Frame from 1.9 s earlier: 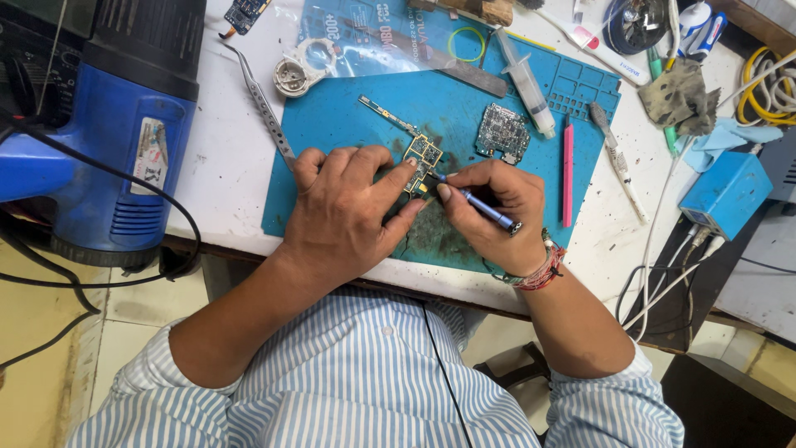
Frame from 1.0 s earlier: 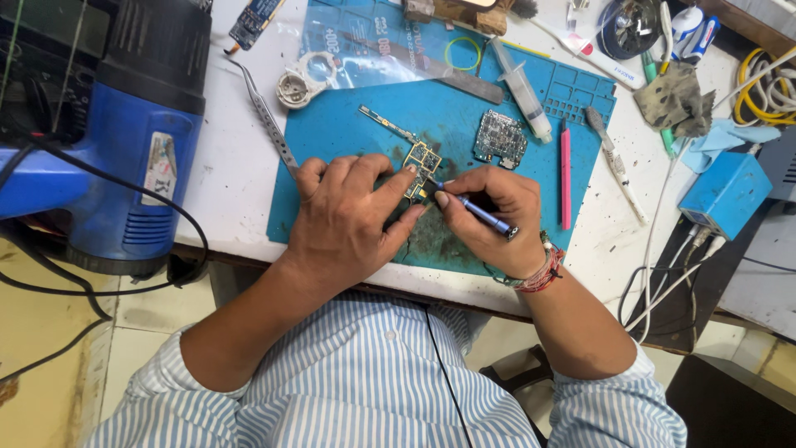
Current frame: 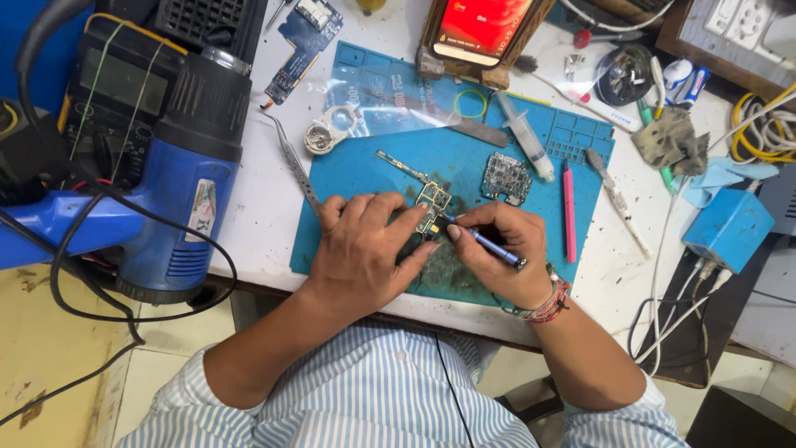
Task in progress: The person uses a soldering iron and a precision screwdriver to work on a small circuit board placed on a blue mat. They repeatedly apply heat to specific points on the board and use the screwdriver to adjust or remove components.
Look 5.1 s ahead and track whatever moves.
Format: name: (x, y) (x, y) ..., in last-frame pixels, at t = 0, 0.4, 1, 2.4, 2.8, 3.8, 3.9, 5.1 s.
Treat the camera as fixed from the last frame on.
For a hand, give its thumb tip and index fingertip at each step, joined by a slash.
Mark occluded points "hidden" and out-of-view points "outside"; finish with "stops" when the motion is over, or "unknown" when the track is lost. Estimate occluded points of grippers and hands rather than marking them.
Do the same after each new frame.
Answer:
blue precision screwdriver: (486, 243) (487, 241) (493, 234) (494, 226) stops
left hand: (429, 253)/(420, 208) (411, 235)/(418, 189) (425, 196)/(423, 175) (418, 190)/(419, 178) (417, 190)/(421, 178) (418, 186)/(419, 174) stops
right hand: (454, 231)/(462, 224) (454, 230)/(461, 224) (459, 225)/(465, 223) (460, 221)/(468, 219) (460, 219)/(467, 219) stops

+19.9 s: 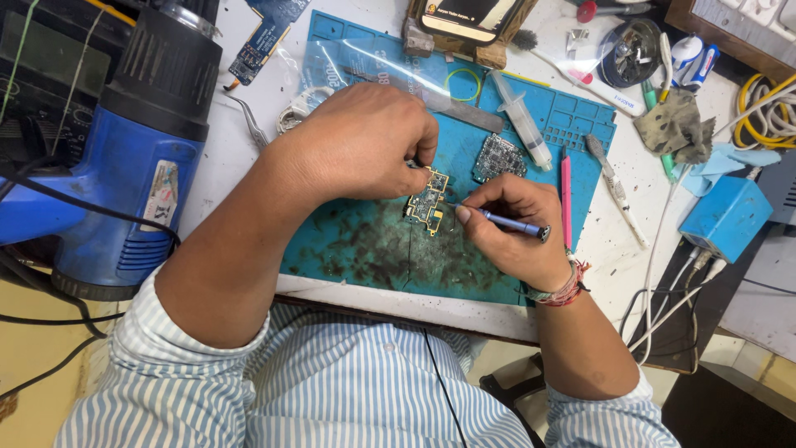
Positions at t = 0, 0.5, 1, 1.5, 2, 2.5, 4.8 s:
blue precision screwdriver: (499, 216) (498, 216) (495, 217) (493, 219) (493, 220) (492, 220) (550, 119)
small gold-edged circuit board: (427, 199) (428, 200) (427, 201) (426, 200) (427, 200) (427, 201) (417, 216)

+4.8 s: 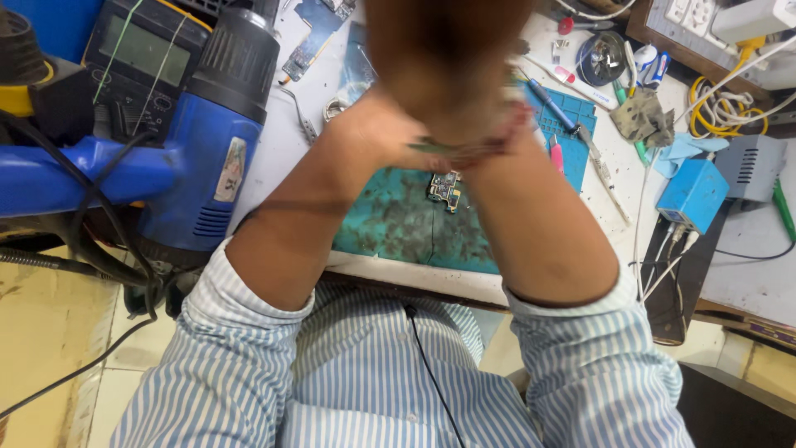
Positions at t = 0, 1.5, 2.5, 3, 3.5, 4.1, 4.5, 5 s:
grey and black soldering iron: hidden (559, 193) (541, 210) stops
small gold-edged circuit board: (445, 185) (441, 163) stops
left hand: (448, 157)/(444, 132) (432, 154)/(428, 138) (430, 159)/(434, 134) stops
right hand: (350, 2)/(367, 7) (543, 177)/(544, 172) (501, 205)/(509, 193) stops

